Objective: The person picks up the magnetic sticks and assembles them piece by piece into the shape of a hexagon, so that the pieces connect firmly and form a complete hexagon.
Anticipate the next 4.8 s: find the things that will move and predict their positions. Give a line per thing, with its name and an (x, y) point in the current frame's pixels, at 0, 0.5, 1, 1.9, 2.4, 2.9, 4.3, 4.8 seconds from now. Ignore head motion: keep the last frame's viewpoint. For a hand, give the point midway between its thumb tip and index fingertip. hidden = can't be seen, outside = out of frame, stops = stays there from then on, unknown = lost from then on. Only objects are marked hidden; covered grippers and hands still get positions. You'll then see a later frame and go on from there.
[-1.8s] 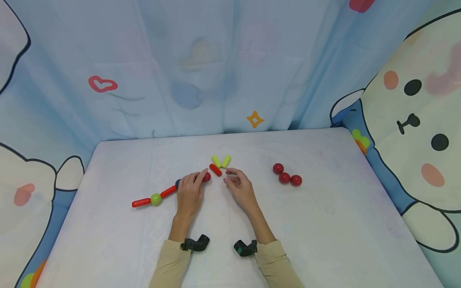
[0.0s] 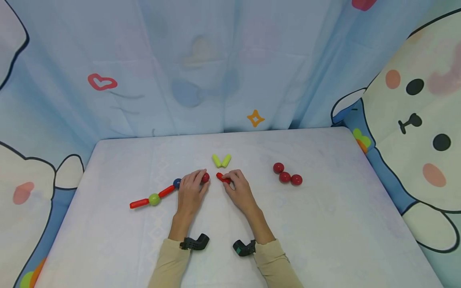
magnetic stick and ball chain: (176, 183) (177, 184) (179, 183) (180, 184) (179, 184) (174, 184) (167, 188) (167, 187)
red magnetic stick: (223, 178) (224, 175) (223, 176) (219, 177) (219, 177) (213, 177) (205, 178) (205, 178)
right hand: (236, 179) (237, 175) (236, 175) (234, 176) (233, 176) (234, 176) (235, 175) (245, 170)

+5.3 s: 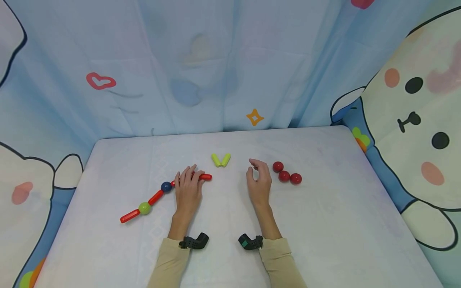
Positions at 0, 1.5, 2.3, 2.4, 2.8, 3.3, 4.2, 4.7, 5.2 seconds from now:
red magnetic ball: (278, 167) (277, 165) (255, 162) (255, 162) (234, 171) (223, 176) stops
right hand: (262, 163) (288, 162) (268, 161) (268, 161) (247, 167) (236, 174) stops

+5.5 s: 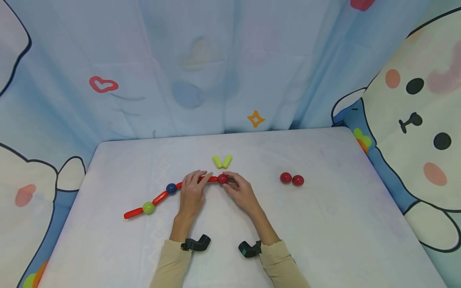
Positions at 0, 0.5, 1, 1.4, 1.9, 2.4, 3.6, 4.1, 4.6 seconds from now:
magnetic stick and ball chain: (171, 189) (170, 188) (173, 188) (173, 186) (172, 185) (173, 193) (175, 200) (160, 206) (158, 206)
red magnetic stick: (212, 179) (211, 179) (211, 178) (211, 178) (211, 179) (210, 179) (214, 181) (197, 179) (195, 180)
red magnetic ball: (223, 179) (223, 179) (224, 179) (224, 178) (224, 180) (223, 180) (221, 181) (205, 177) (202, 176)
left hand: (221, 177) (212, 176) (175, 203) (176, 204) (181, 208) (187, 210) (230, 181) (215, 177) (214, 175)

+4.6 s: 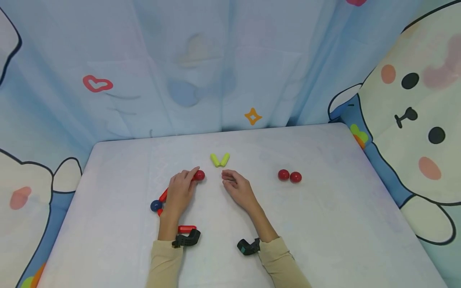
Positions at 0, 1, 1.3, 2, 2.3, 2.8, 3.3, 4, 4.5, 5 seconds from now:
magnetic stick and ball chain: (156, 206) (155, 206) (156, 207) (155, 206) (155, 207) (156, 207) (156, 206) (155, 207) (149, 212) (147, 214)
red magnetic ball: (200, 175) (199, 177) (199, 177) (199, 177) (200, 177) (199, 176) (199, 176) (198, 176) (190, 175) hidden
yellow-green magnetic stick: (225, 160) (225, 160) (225, 160) (227, 163) (231, 166) (217, 175) (214, 178) (209, 176) (202, 173) (200, 174)
right hand: (236, 175) (237, 171) (238, 164) (237, 163) (238, 163) (227, 173) (225, 176) (228, 172) stops

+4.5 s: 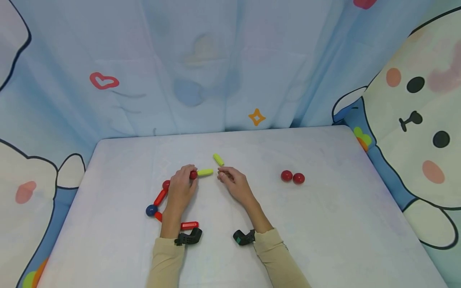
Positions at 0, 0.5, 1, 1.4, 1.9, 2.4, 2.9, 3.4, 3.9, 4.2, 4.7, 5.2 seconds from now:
red magnetic ball: (299, 178) (299, 178) (299, 178) (299, 178) (299, 178) (299, 178) (299, 178) (300, 177) (305, 174) (303, 165) (285, 164) (270, 164)
right hand: (233, 171) (233, 172) (233, 172) (244, 169) (266, 163) (284, 163) (302, 163) (308, 168) (313, 168) (315, 161) (299, 161) (281, 163)

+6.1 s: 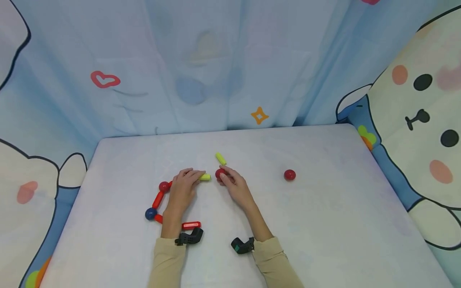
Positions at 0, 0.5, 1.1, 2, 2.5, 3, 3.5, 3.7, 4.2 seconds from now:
magnetic stick and ball chain: (151, 214) (152, 213) (151, 214) (145, 227) (143, 234) stops
red magnetic stick: (171, 183) (172, 183) (170, 183) (156, 190) (149, 195) (150, 194) stops
yellow-green magnetic stick: (205, 177) (206, 176) (204, 175) (185, 174) (178, 172) hidden hidden hidden hidden
red magnetic ball: (220, 174) (218, 176) (214, 174) (195, 171) (183, 170) (186, 171) (188, 173) (190, 174) (192, 176)
yellow-green magnetic stick: (220, 159) (220, 159) (220, 159) (220, 159) (220, 159) (221, 159) (220, 162) (219, 166) (208, 173)
left hand: (215, 175) (217, 174) (215, 173) (200, 172) (193, 170) (199, 170) (204, 172) (207, 173) (210, 173)
right hand: (233, 170) (231, 172) (232, 171) (233, 173) (233, 173) (237, 165) (233, 166) (234, 168) (223, 172)

